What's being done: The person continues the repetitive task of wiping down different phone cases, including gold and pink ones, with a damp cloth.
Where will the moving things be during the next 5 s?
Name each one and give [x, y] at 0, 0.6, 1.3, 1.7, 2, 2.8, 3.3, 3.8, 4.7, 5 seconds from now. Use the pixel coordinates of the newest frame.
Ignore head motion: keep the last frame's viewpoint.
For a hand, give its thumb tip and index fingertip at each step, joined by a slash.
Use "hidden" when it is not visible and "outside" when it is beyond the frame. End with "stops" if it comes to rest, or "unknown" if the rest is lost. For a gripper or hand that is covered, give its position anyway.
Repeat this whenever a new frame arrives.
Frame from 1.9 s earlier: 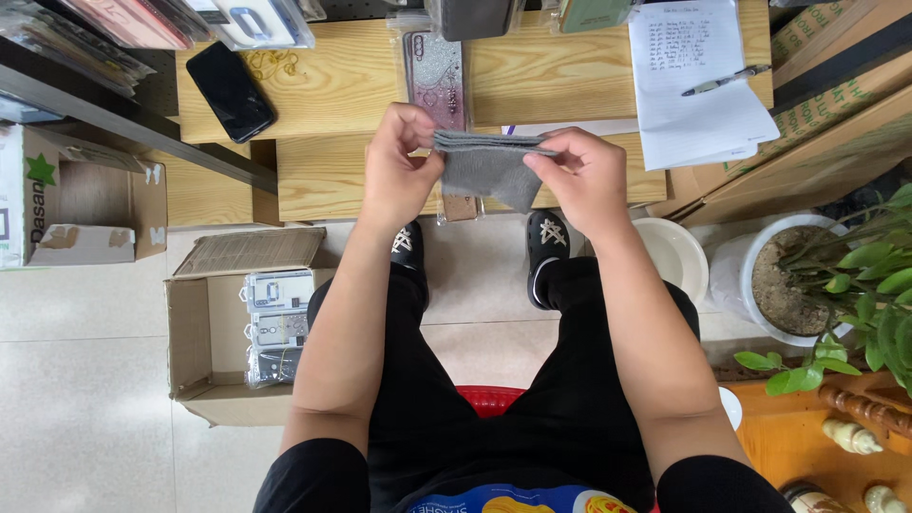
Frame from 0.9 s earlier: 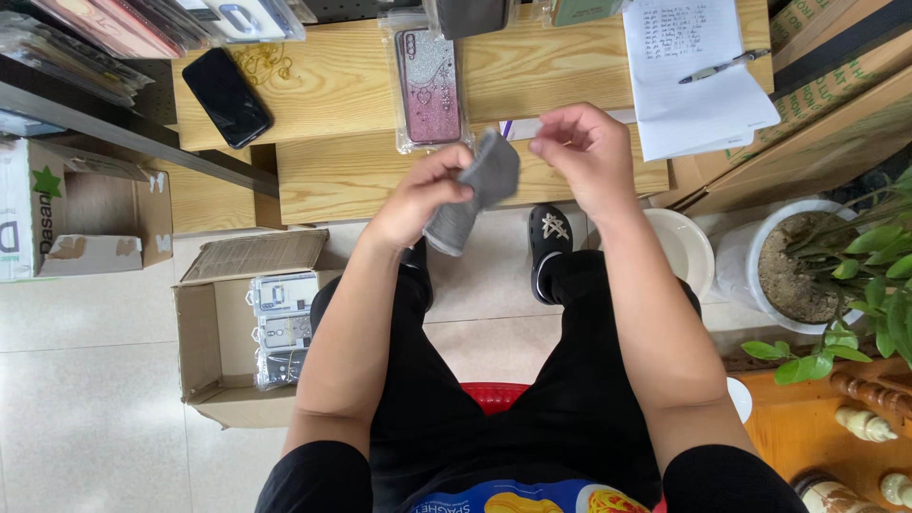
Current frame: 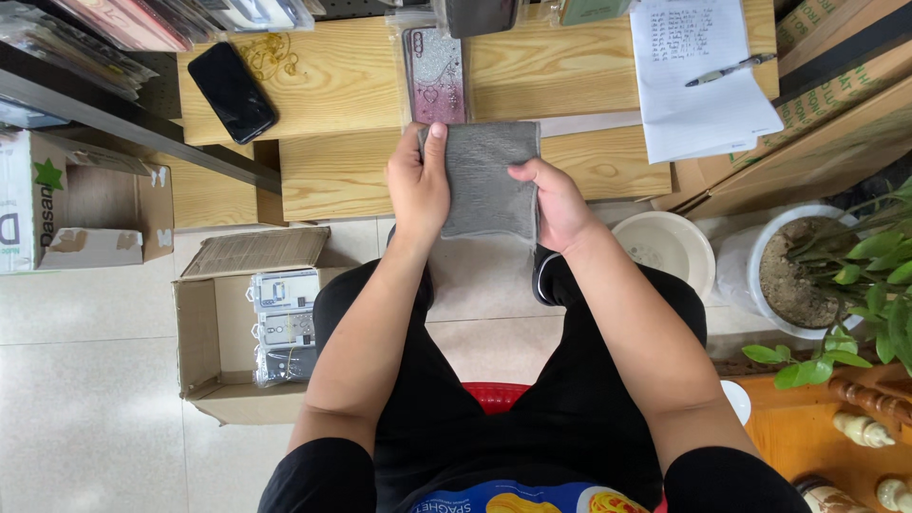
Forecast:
gray cleaning cloth: [490, 178] [521, 124] [555, 72] [569, 76] [623, 58] [529, 110] [485, 166] [554, 155] [486, 181] [492, 201]
gold glitter phone case in clear bag: [461, 191] [461, 191] [428, 145] [456, 155] [537, 171] [499, 157] [463, 137] [447, 125] [425, 122] [398, 106]
left hand: [434, 131]/[446, 151] [462, 122]/[452, 154] [427, 188]/[409, 190] [467, 193]/[456, 184] [539, 245]/[532, 206] [520, 230]/[520, 142] [433, 165]/[439, 112] [424, 142]/[422, 90] [386, 134]/[382, 92] [362, 122]/[348, 79]
right hand: [509, 179]/[488, 167] [577, 83]/[516, 89] [627, 32]/[584, 22] [623, 40]/[591, 29] [655, 48]/[633, 32] [503, 157]/[524, 91] [476, 225]/[465, 166] [590, 161]/[577, 131] [478, 221]/[480, 168] [501, 194]/[509, 196]

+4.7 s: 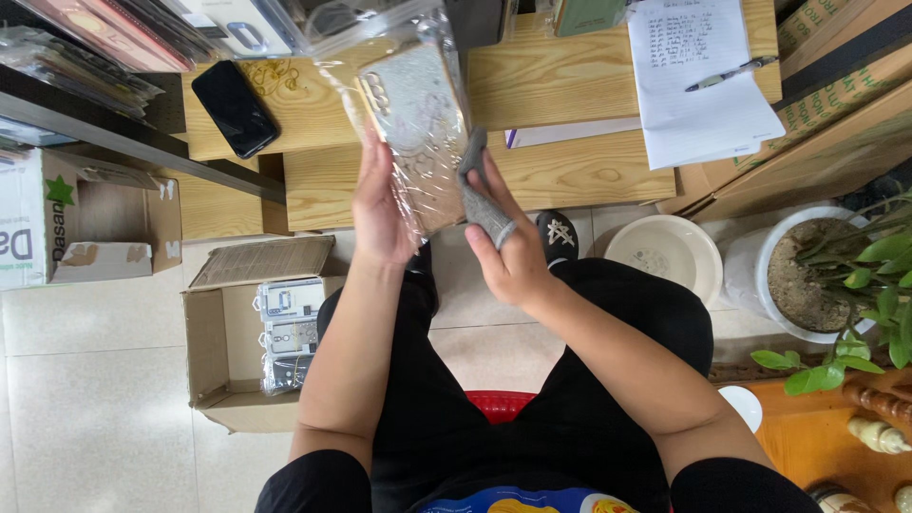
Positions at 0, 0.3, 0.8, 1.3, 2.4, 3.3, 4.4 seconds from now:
gray cleaning cloth: [482, 192] [490, 210] [519, 133] [469, 199] [492, 171] [490, 224] [481, 209]
gold glitter phone case in clear bag: [419, 135] [391, 121] [489, 187] [443, 141] [483, 175] [390, 133] [461, 163]
left hand: [381, 148]/[377, 105] [356, 137]/[343, 94] [481, 200]/[493, 155] [401, 159]/[423, 130] [446, 208]/[468, 153] [392, 173]/[329, 83] [424, 159]/[416, 109]
right hand: [474, 233]/[475, 179] [499, 203]/[508, 204] [488, 201]/[490, 139] [447, 270]/[419, 226] [455, 241]/[434, 187] [526, 211]/[512, 198] [454, 276]/[422, 236]

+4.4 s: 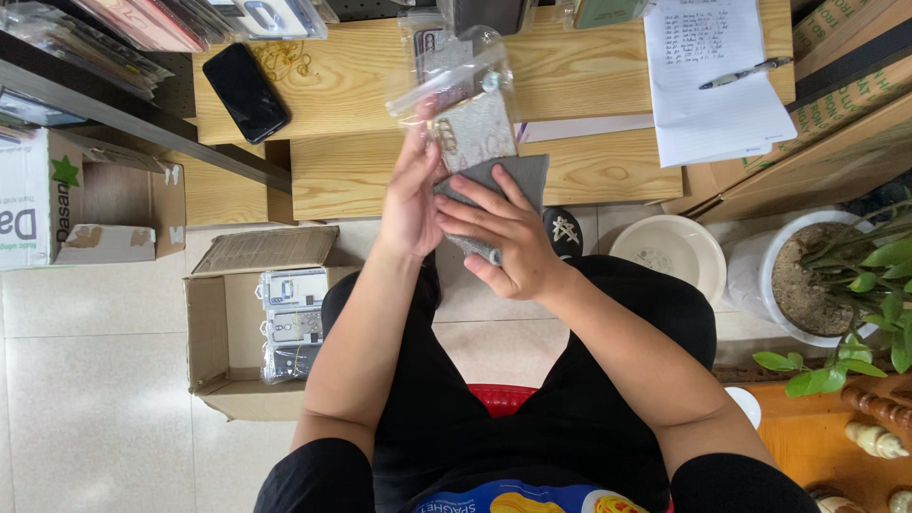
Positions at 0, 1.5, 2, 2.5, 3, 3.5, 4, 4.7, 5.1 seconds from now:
gray cleaning cloth: [494, 200] [507, 189] [554, 152] [527, 176] [494, 197] [551, 151] [480, 215] [485, 189] [506, 162]
gold glitter phone case in clear bag: [475, 154] [416, 127] [461, 132] [445, 126] [406, 114] [464, 139] [395, 109] [463, 139] [493, 121]
left hand: [439, 148]/[431, 98] [371, 132]/[356, 102] [470, 162]/[459, 141] [454, 150]/[448, 134] [426, 145]/[421, 133] [473, 169]/[466, 155] [413, 140]/[402, 133] [424, 139]/[433, 87] [437, 154]/[462, 116]
right hand: [466, 266]/[434, 226] [508, 172]/[498, 171] [565, 126]/[557, 101] [532, 157]/[539, 121] [508, 167]/[494, 164] [552, 138]/[545, 103] [492, 189]/[475, 200] [466, 254]/[445, 197] [504, 211]/[476, 160]

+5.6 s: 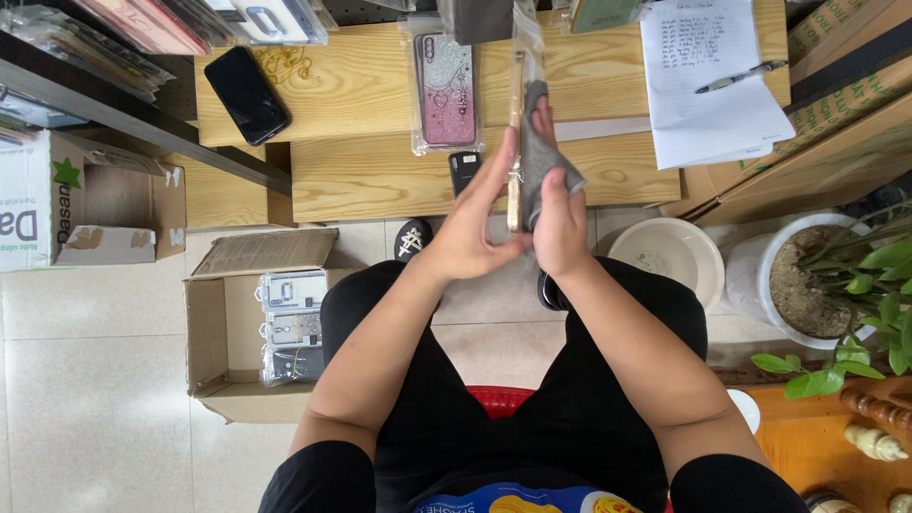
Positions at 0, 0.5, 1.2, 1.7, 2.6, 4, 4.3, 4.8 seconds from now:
gray cleaning cloth: [543, 154] [509, 166] [493, 187] [554, 146] [524, 157] [491, 183] [541, 144] [594, 130]
gold glitter phone case in clear bag: [517, 140] [500, 122] [523, 157] [514, 189] [504, 190] [512, 177] [507, 185] [476, 137]
left hand: [534, 245]/[511, 138] [495, 203]/[476, 120] [499, 224]/[510, 179] [493, 238]/[498, 144] [485, 230]/[490, 144] [496, 209]/[509, 175] [485, 222]/[485, 138] [460, 197]/[429, 111]
right hand: [560, 176]/[537, 120] [500, 215]/[486, 160] [468, 263]/[441, 214] [535, 193]/[509, 150] [517, 202]/[492, 154] [482, 235]/[452, 194] [532, 179]/[514, 139] [604, 150]/[588, 158]

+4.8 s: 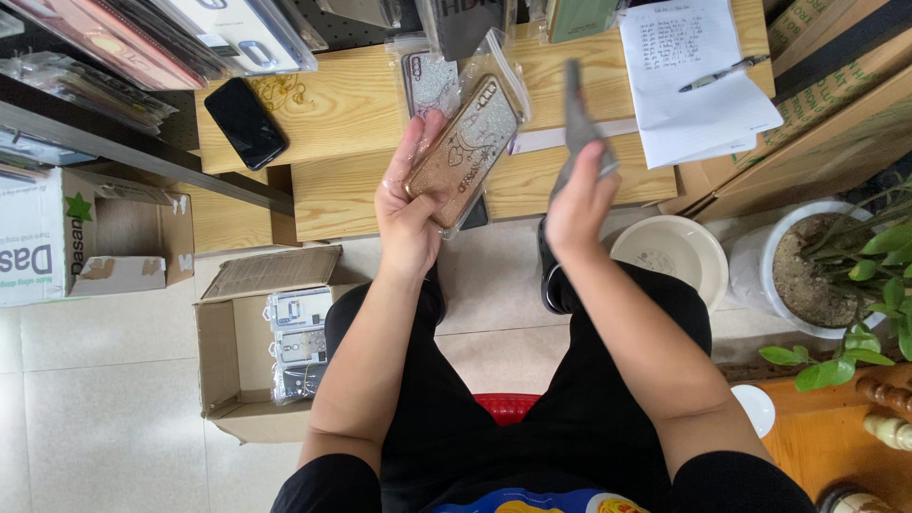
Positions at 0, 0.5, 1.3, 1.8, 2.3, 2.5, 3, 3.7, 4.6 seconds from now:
gray cleaning cloth: [580, 135] [468, 212] [506, 172] [500, 174] [542, 178] [533, 201] [544, 184] [520, 168] [485, 216]
gold glitter phone case in clear bag: [463, 150] [453, 194] [482, 224] [488, 228] [473, 214] [468, 206] [482, 199] [426, 135] [401, 131]
left hand: [452, 208]/[416, 128] [412, 184]/[456, 164] [494, 225]/[506, 197] [489, 231]/[501, 208] [471, 214]/[464, 150] [461, 200]/[452, 136] [480, 181]/[475, 142] [442, 161]/[428, 148] [420, 160]/[409, 153]
right hand: [590, 155]/[577, 163] [458, 281]/[426, 232] [503, 220]/[474, 183] [502, 222]/[468, 195] [569, 157]/[545, 176] [536, 170]/[523, 190] [526, 164]/[526, 173] [535, 175]/[524, 131] [510, 198]/[510, 189]

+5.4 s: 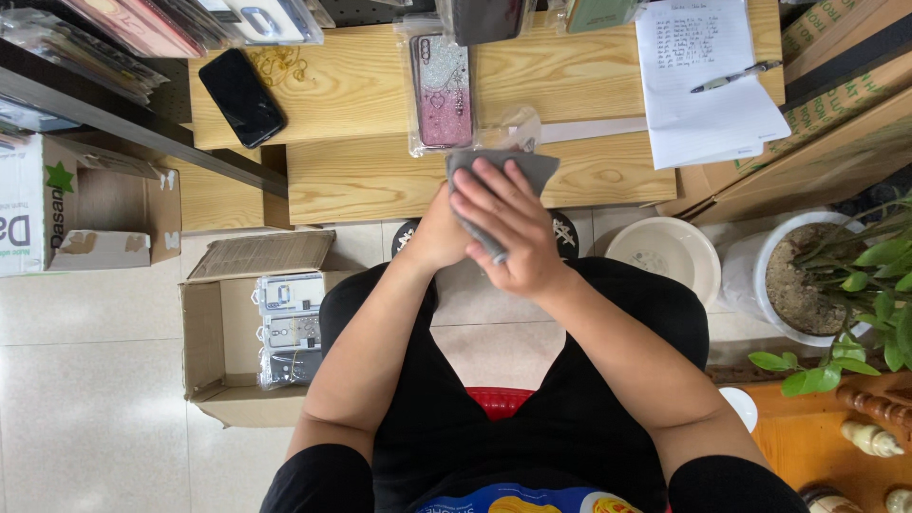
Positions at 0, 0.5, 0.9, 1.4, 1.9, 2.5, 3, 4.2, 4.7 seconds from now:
gray cleaning cloth: [499, 188] [532, 164] [556, 148] [500, 182] [504, 188] [530, 174] [495, 185] [514, 161] [546, 146]
gold glitter phone case in clear bag: [494, 178] [491, 214] [491, 218] [493, 243] [496, 248] [485, 238] [490, 247] [504, 247] [490, 225]
left hand: [509, 219]/[517, 180] [491, 219]/[500, 158] [486, 205]/[501, 151] [507, 232]/[525, 193] [503, 239]/[517, 193] [476, 231]/[474, 152] [506, 224]/[500, 136] [518, 241]/[497, 151] [479, 222]/[481, 135]
right hand: [468, 257]/[447, 206] [538, 179]/[518, 148] [550, 207]/[525, 148] [479, 255]/[450, 201] [490, 267]/[452, 217] [546, 210]/[511, 167] [483, 257]/[448, 187] [510, 188]/[511, 132] [555, 147]/[528, 140]

